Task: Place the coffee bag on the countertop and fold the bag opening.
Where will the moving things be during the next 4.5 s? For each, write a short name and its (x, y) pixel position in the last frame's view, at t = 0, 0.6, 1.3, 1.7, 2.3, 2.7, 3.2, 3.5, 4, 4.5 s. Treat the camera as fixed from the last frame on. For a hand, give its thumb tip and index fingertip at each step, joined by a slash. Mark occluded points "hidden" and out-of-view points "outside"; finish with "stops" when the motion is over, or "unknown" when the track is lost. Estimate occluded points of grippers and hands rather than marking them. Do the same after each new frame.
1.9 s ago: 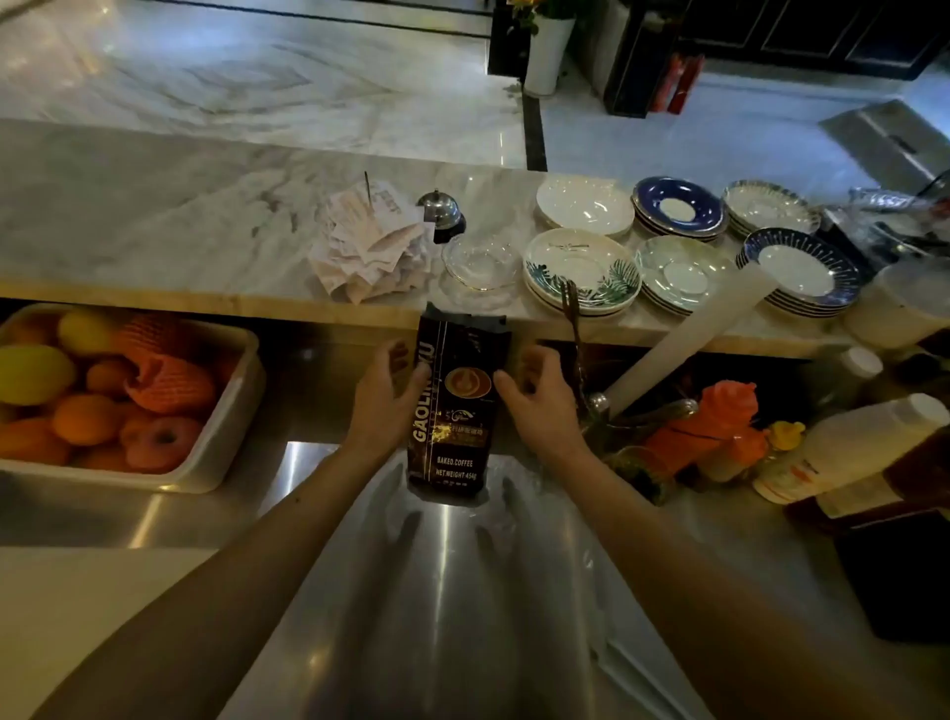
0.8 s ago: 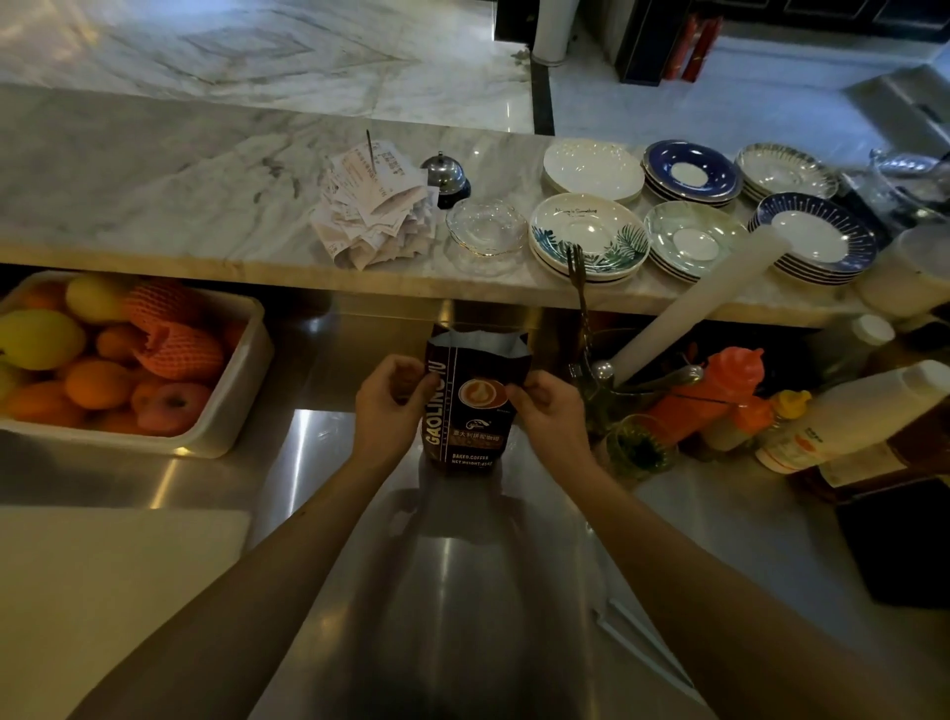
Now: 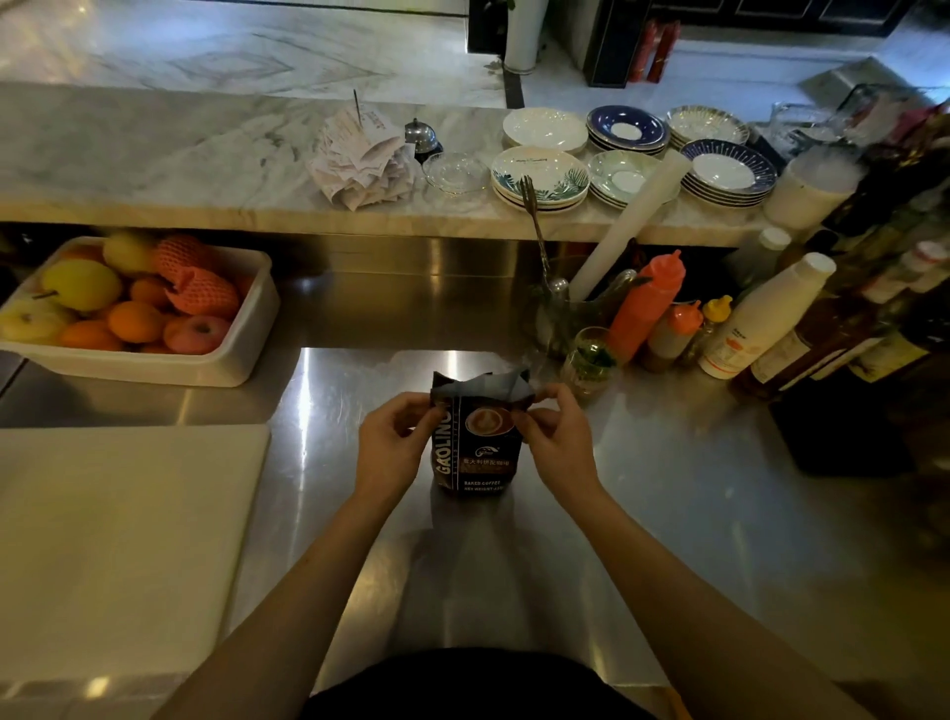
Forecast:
black coffee bag: (478, 438) (484, 463) (480, 476) (480, 471) (481, 467) (485, 461) (485, 456) (490, 456) (485, 474) (484, 476)
left hand: (441, 412)/(444, 401) (479, 417)/(474, 409) (464, 405)/(476, 406) (455, 404)/(461, 402) (466, 412)/(466, 399) (444, 396)/(469, 409) (473, 404)/(479, 399) (472, 401)/(486, 405) (447, 439)/(476, 433) (466, 440)/(462, 424)
right hand: (518, 411)/(526, 399) (513, 406)/(514, 405) (513, 404)/(517, 408) (524, 399)/(514, 418) (519, 399)/(514, 410) (517, 409)/(512, 400) (531, 399)/(515, 412) (533, 391)/(521, 404) (537, 444)/(523, 436) (508, 431)/(501, 426)

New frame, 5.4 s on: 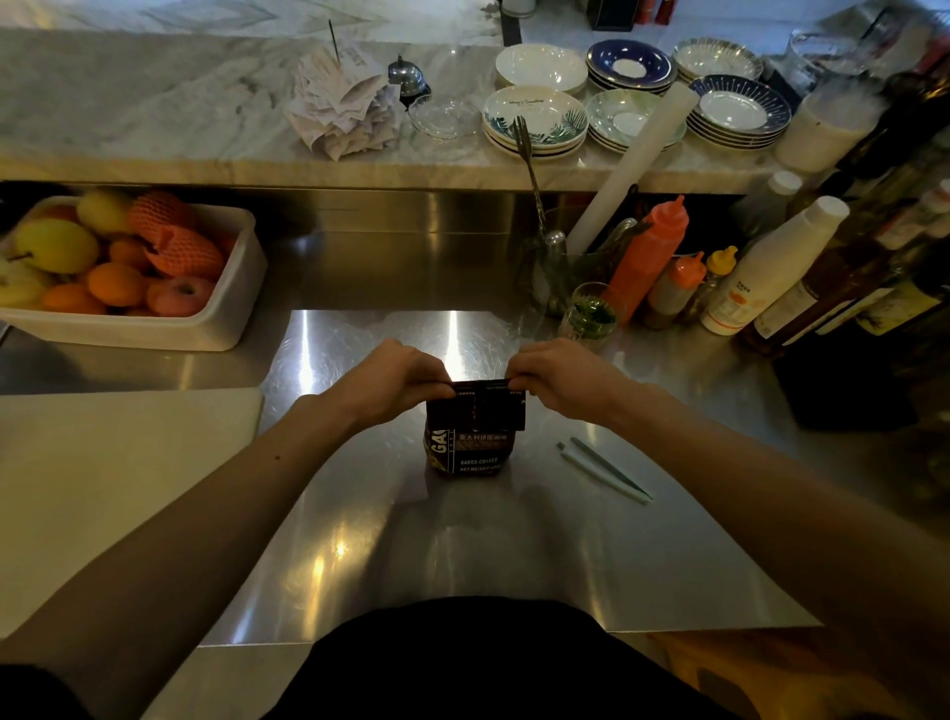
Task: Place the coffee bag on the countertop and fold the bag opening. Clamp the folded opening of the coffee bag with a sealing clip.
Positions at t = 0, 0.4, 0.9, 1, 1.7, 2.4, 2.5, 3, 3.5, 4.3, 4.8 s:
light blue sealing clip: (606, 471) (606, 471) (606, 471) (606, 471) (608, 475) (547, 362) (506, 365) (468, 390) (446, 416) (442, 398) (448, 397)
left hand: (450, 388)/(452, 387) (457, 386)/(455, 386) (457, 399)/(461, 388) (453, 405)/(459, 395) (448, 407)/(446, 389) (445, 408)/(445, 394) (444, 408)/(444, 393) (444, 411)/(443, 396) (442, 416)/(441, 399) (448, 410)/(444, 394) (451, 414)/(438, 378)
right hand: (514, 380)/(511, 383) (466, 381)/(472, 380) (514, 380)/(519, 380) (513, 381)/(515, 380) (625, 499)/(625, 490) (569, 388)/(565, 380) (550, 379)/(544, 372) (529, 385)/(523, 377) (518, 391)/(514, 374) stops

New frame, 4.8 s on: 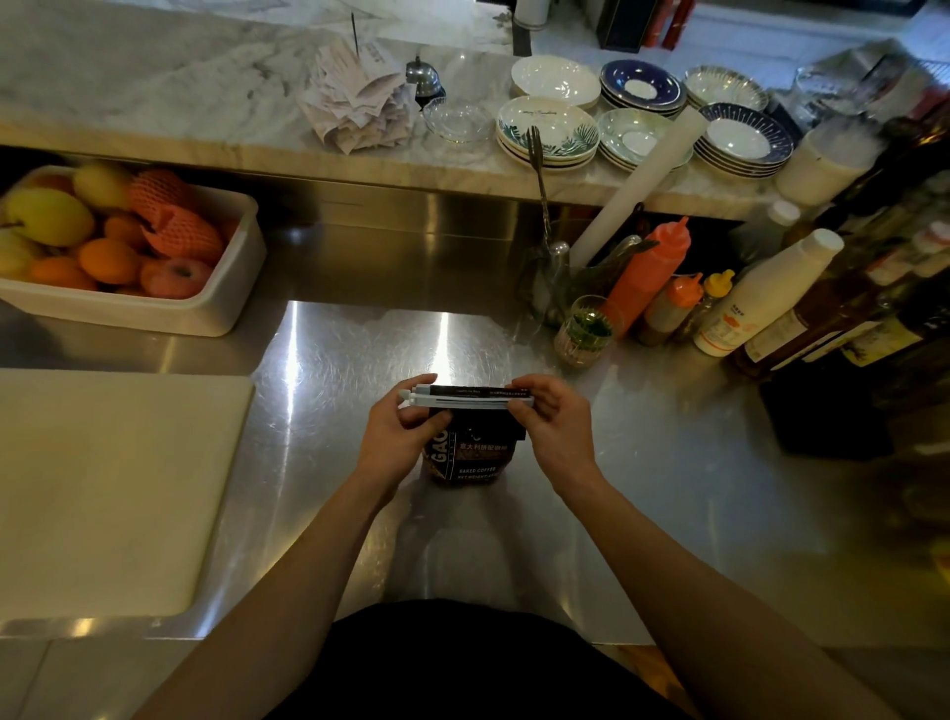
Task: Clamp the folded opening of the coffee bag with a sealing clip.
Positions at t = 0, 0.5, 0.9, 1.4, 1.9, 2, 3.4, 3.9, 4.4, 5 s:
light blue sealing clip: (466, 399) (468, 405) (471, 404) (474, 401) (468, 406) (468, 408) (481, 403) (509, 400) (506, 405) (497, 403)
left hand: (448, 416)/(437, 379) (443, 408)/(442, 397) (432, 403)/(434, 395) (439, 404)/(434, 400) (436, 408)/(428, 413) (436, 409)/(427, 414) (499, 405)/(496, 386) (521, 393)/(527, 381) (497, 394)/(503, 383) (507, 386)/(514, 380)
right hand: (513, 405)/(513, 387) (515, 408)/(511, 393) (516, 404)/(506, 392) (500, 390)/(494, 389) (502, 399)/(497, 392) (503, 403)/(498, 393) (496, 404)/(499, 387) (525, 395)/(518, 385) stops

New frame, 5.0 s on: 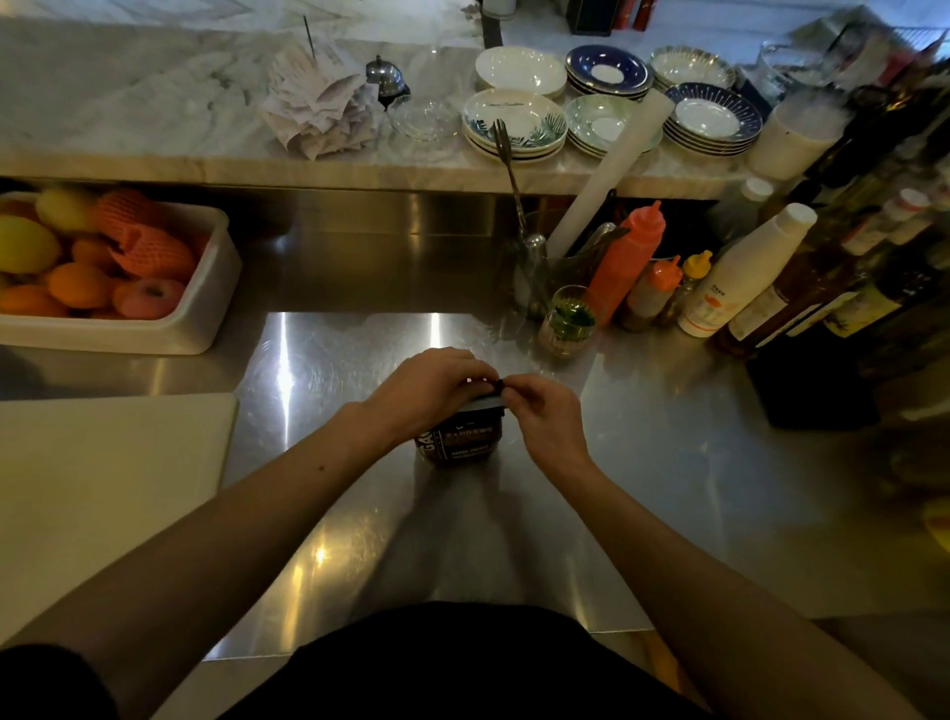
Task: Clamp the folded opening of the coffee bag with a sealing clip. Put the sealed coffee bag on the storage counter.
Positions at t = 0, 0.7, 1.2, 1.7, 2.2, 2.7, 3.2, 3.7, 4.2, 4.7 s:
black coffee bag: (462, 432) (465, 432) (464, 428) (477, 365) (595, 391) (853, 527) outside hidden hidden hidden
light blue sealing clip: (478, 402) (487, 398) (464, 399) (476, 332) (604, 346) (881, 482) outside hidden hidden hidden
left hand: (489, 385)/(496, 377) (496, 381)/(506, 373) (423, 412)/(420, 399) (431, 336)/(436, 323) (560, 344)/(565, 328) (813, 446)/(838, 428) outside unknown
right hand: (508, 390)/(496, 384) (513, 387)/(501, 378) (514, 395)/(506, 387) (540, 335)/(536, 322) (672, 361)/(670, 347) outside outside unknown

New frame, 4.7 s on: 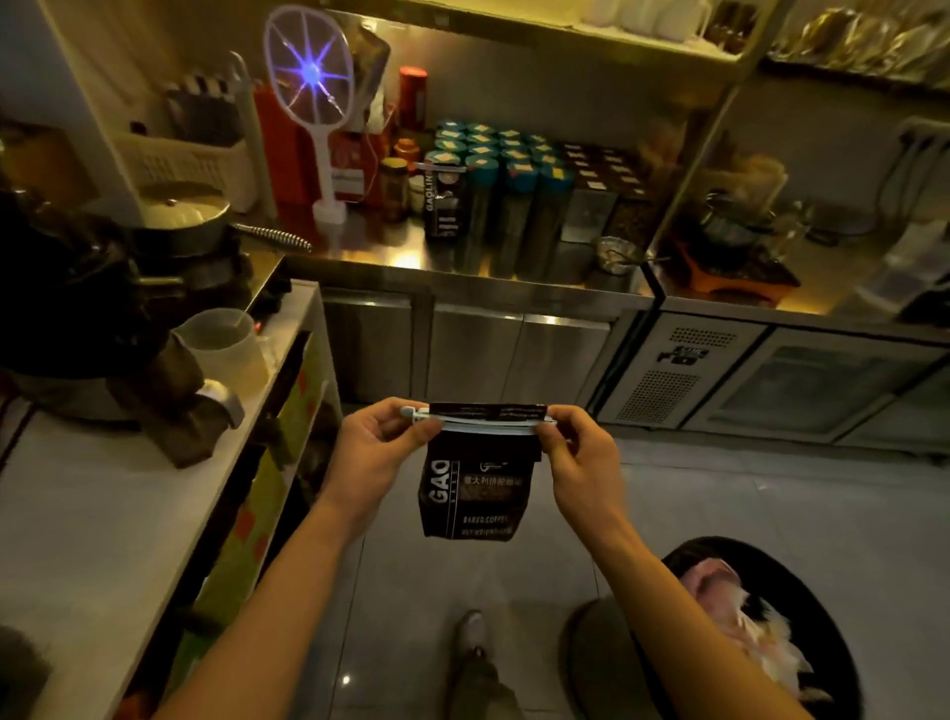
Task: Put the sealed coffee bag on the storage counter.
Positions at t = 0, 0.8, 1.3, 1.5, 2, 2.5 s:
black coffee bag: (478, 475) (504, 240) (493, 205) (494, 204) (495, 201) (496, 197)
light blue sealing clip: (478, 423) (503, 219) (493, 193) (493, 189) stops
left hand: (438, 423)/(435, 417) (481, 217)/(478, 214) (476, 187)/(470, 183) (476, 187)/(469, 187) (474, 193)/(463, 195) (481, 185)/(474, 180)
right hand: (541, 423)/(533, 421) (533, 220)/(531, 218) (517, 192)/(516, 192) stops

